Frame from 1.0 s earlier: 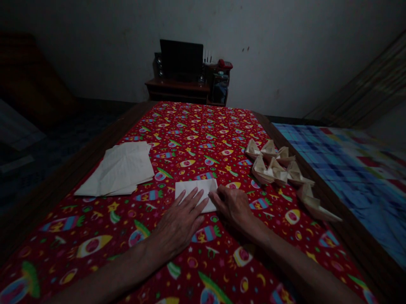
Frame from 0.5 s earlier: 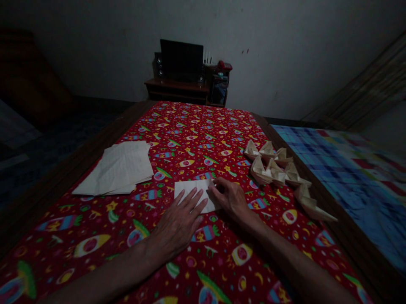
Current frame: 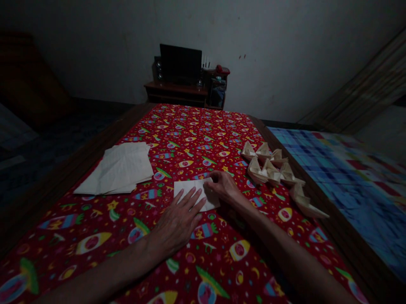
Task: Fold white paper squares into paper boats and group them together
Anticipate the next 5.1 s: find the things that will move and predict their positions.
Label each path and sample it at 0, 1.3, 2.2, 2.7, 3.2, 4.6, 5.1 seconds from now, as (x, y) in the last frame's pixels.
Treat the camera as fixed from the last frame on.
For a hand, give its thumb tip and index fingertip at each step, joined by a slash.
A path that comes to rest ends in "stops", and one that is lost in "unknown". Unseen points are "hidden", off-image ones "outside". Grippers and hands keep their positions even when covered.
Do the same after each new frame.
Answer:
white folded paper square: (196, 195) (195, 195) (196, 195) (205, 180) (198, 201) (200, 192) (199, 192)
left hand: (200, 215)/(208, 201) (187, 223)/(191, 199) (186, 213)/(189, 197) (175, 198)/(171, 171) (180, 215)/(194, 209) (188, 189)/(192, 179) (206, 216)/(209, 197)
right hand: (208, 182)/(207, 180) (205, 217)/(204, 193) (197, 216)/(192, 209) (213, 184)/(209, 188) (211, 196)/(207, 184) (213, 197)/(218, 205) (212, 199)/(212, 193)

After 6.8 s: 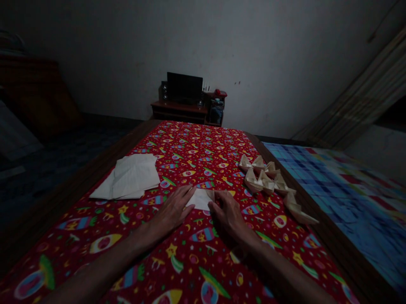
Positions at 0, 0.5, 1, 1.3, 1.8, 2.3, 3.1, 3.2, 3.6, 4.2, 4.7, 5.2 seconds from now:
left hand: (193, 205)/(198, 189) (191, 202)/(199, 189) (186, 201)/(194, 200) (186, 204)/(196, 203) (197, 227)/(199, 227) (197, 218)/(194, 225) (197, 216)/(194, 220) (197, 216)/(195, 219) (195, 226)/(210, 217) (202, 236)/(208, 217) (197, 231)/(201, 221) (191, 224)/(201, 217)
right hand: (213, 202)/(211, 196) (212, 207)/(210, 208) (212, 207)/(209, 207) (213, 211)/(211, 213) (215, 225)/(210, 225) (213, 217)/(212, 221) (210, 215)/(215, 217) (210, 214)/(215, 217) (210, 214)/(213, 214) (221, 236)/(208, 221) (224, 213)/(216, 207) (218, 202)/(217, 199)

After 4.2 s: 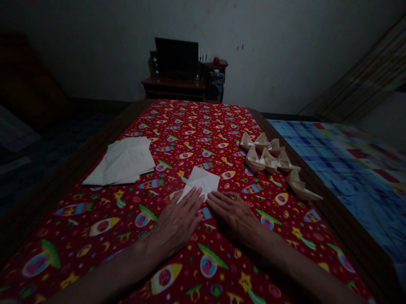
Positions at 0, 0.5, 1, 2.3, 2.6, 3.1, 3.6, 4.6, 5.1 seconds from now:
left hand: (201, 216)/(206, 198) (195, 211)/(200, 201) (189, 205)/(199, 198) (181, 215)/(199, 202) (183, 215)/(200, 202) (198, 207)/(195, 210) (196, 206)/(194, 209) (195, 219)/(202, 202) (194, 219)/(202, 204)
right hand: (220, 215)/(206, 202) (222, 194)/(215, 188) (217, 183)/(216, 180) (205, 192)/(207, 195) stops

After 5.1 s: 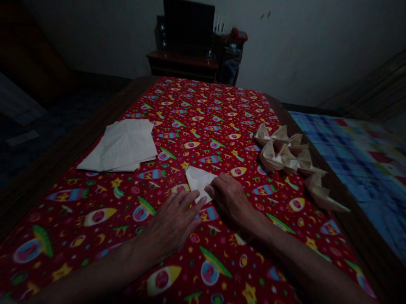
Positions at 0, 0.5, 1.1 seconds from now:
left hand: (198, 217)/(207, 201) (198, 218)/(206, 201) (196, 190)/(203, 187)
right hand: (208, 187)/(213, 193) (209, 187)/(212, 191) (213, 203)/(205, 201)

